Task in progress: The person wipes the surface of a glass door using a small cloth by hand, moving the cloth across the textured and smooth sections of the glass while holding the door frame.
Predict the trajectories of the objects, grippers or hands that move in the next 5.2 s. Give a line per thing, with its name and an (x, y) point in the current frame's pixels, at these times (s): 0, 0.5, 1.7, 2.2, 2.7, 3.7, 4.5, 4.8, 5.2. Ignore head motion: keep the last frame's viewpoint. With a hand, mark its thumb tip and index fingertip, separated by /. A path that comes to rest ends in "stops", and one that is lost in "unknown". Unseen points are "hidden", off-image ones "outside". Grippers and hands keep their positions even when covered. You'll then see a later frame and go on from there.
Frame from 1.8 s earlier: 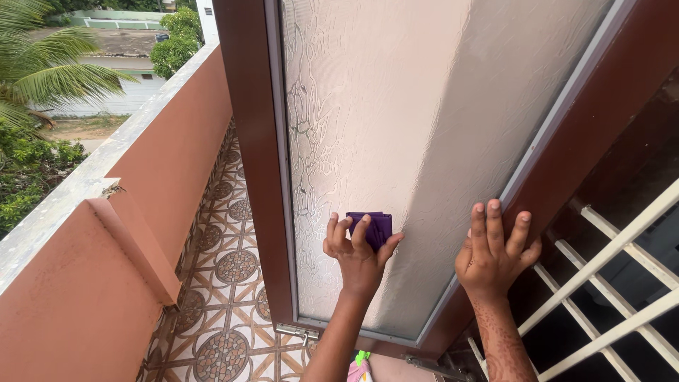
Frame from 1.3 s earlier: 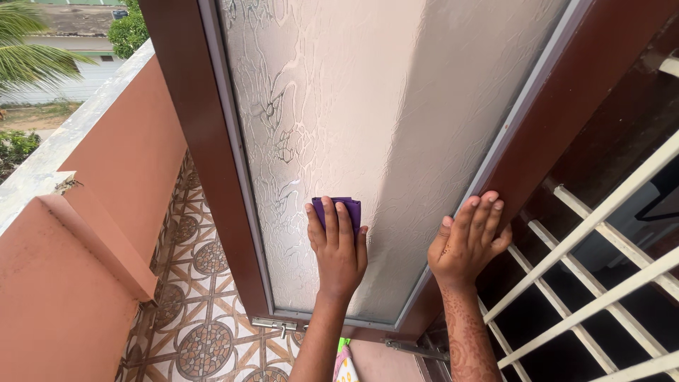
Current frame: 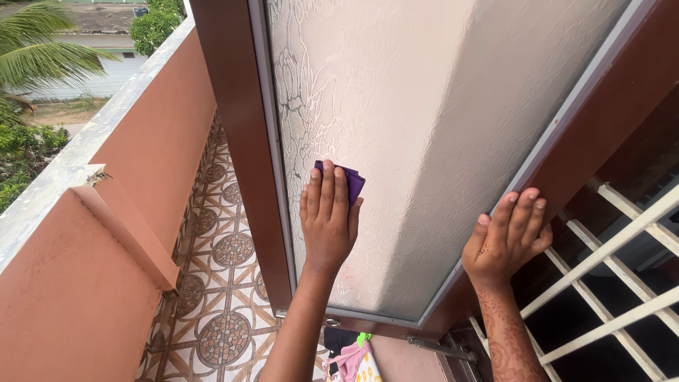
folded purple cloth: (339, 183) (319, 185) (315, 228) (316, 187) (318, 261) (322, 277) (341, 254) (339, 263) (350, 281)
left hand: (358, 198)/(337, 171) (336, 199)/(326, 174) (333, 240)/(329, 219) (340, 201)/(333, 176) (335, 273)/(335, 255) (336, 290)/(332, 259) (315, 257)/(328, 264) (327, 255)/(331, 261) (340, 277)/(340, 287)
right hand: (486, 217)/(514, 192) (487, 221)/(515, 197) (489, 220)/(518, 196) (491, 223)/(521, 198) (492, 222)/(521, 197) (334, 311)/(342, 286) (349, 267)/(334, 248) (345, 286)/(333, 261) (364, 291)/(376, 292)

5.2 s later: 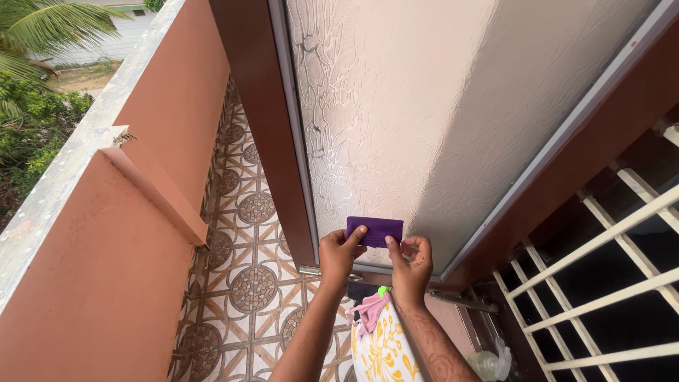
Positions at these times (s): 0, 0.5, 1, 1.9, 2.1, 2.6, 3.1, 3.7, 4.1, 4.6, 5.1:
folded purple cloth: (375, 231) (397, 259) (419, 280) (438, 264) (430, 271) (426, 270) (438, 252) (414, 283) (420, 264) (420, 263) (401, 281)
left hand: (364, 228)/(363, 238) (390, 257)/(384, 270) (413, 276)/(407, 286) (429, 259)/(427, 262) (422, 267)/(415, 275) (420, 265)/(415, 274) (426, 247)/(425, 250) (407, 280)/(403, 288) (411, 261)/(411, 267) (412, 261)/(407, 262) (393, 278)/(390, 287)
right hand: (389, 241)/(401, 242) (407, 262)/(406, 269) (427, 281)/(427, 287) (451, 263)/(446, 263) (440, 271)/(436, 273) (438, 272)/(435, 272) (450, 250)/(445, 252) (423, 283)/(421, 284) (434, 265)/(430, 266) (431, 264)/(428, 265) (410, 282)/(407, 285)

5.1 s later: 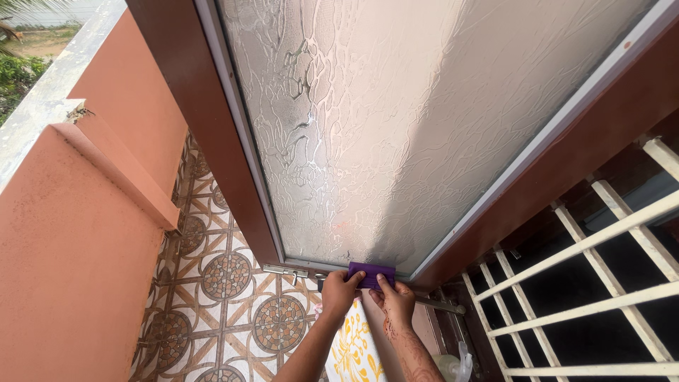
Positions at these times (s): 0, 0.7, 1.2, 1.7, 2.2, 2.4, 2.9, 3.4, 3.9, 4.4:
folded purple cloth: (371, 276) (367, 248) (357, 276) (352, 237) (347, 233) (348, 236) (343, 268) (339, 219) (332, 265) (313, 230)
left hand: (363, 273)/(360, 282) (355, 244)/(356, 249) (349, 273)/(345, 282) (339, 234)/(342, 245) (305, 221)/(302, 218) (265, 189)/(172, 169) (279, 196)/(245, 173) (281, 197)/(251, 176) stops
right hand: (381, 277)/(378, 280) (378, 250)/(374, 253) (365, 276)/(362, 283) (365, 239)/(370, 247) (339, 247)/(332, 227) (340, 250)/(334, 234) (342, 281)/(334, 267) (337, 234)/(330, 218) (330, 279)/(321, 266) (313, 243)/(304, 227)

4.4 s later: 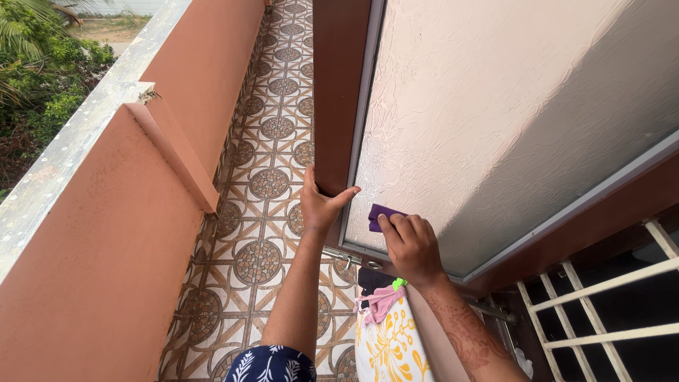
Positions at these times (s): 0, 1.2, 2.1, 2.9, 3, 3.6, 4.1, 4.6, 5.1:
folded purple cloth: (390, 221) (373, 225) (383, 212) (363, 250) (367, 241) (384, 259) (426, 228) (409, 263) (464, 228)
right hand: (388, 234)/(382, 217) (366, 236)/(355, 216) (374, 228)/(365, 208) (366, 262)/(356, 242) (368, 256)/(358, 236) (384, 272)/(371, 253) (422, 241)/(417, 223) (411, 274)/(402, 260) (461, 236)/(457, 221)

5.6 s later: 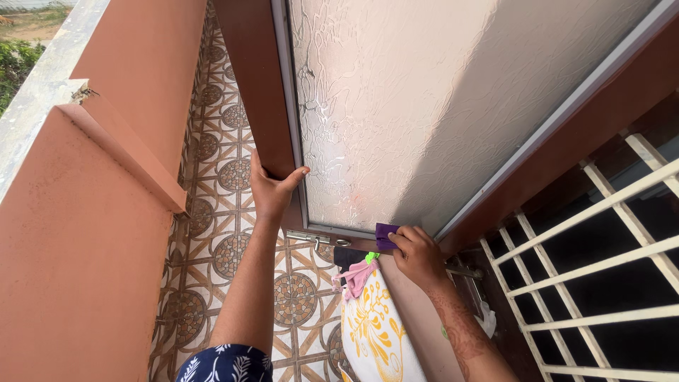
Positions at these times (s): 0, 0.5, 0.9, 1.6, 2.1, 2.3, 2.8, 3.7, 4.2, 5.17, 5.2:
folded purple cloth: (395, 239) (428, 202) (419, 234) (421, 237) (458, 173) (437, 190) (440, 183) (458, 160) (456, 178) (470, 105) (472, 102)
left hand: (309, 168)/(275, 144) (305, 166)/(271, 141) (304, 168)/(272, 144) (309, 170)/(275, 141) (306, 167)/(272, 143) (302, 166)/(269, 144) (304, 169)/(272, 147) (308, 175)/(276, 152) (308, 174)/(277, 153) (367, 102)/(365, 58) (382, 85)/(393, 37)
right hand: (397, 244)/(389, 233) (422, 209)/(418, 198) (421, 245)/(415, 233) (423, 244)/(417, 237) (455, 180)/(452, 165) (433, 198)/(430, 184) (434, 196)/(432, 181) (447, 172)/(447, 157) (444, 193)/(448, 177) (432, 124)/(436, 92) (433, 120)/(438, 86)

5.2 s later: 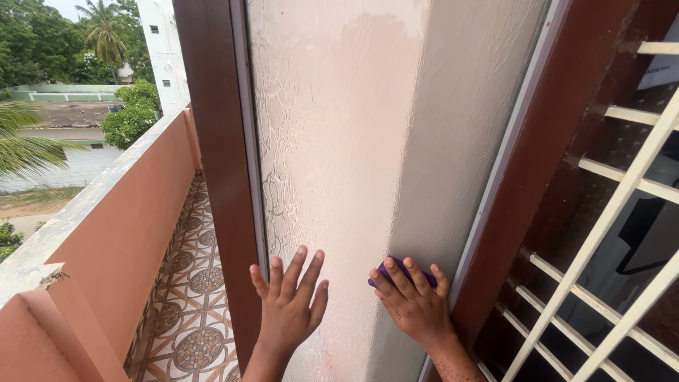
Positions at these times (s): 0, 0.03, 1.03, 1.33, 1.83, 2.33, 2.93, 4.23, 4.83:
folded purple cloth: (401, 278) (402, 275) (429, 173) (411, 155) (425, 130) (408, 217) (426, 129) (435, 115) (427, 65)
left hand: (322, 282)/(316, 256) (332, 271)/(334, 243) (358, 233)/(365, 199) (362, 235)/(365, 200) (361, 233)/(362, 198) (357, 231)/(362, 198) (355, 231)/(359, 198) stops
right hand: (377, 293)/(373, 271) (377, 290)/(373, 267) (402, 184)/(419, 146) (384, 182)/(400, 144) (396, 157)/(395, 116) (378, 239)/(375, 208) (383, 152)/(397, 106) (391, 140)/(405, 93) (392, 106)/(386, 56)

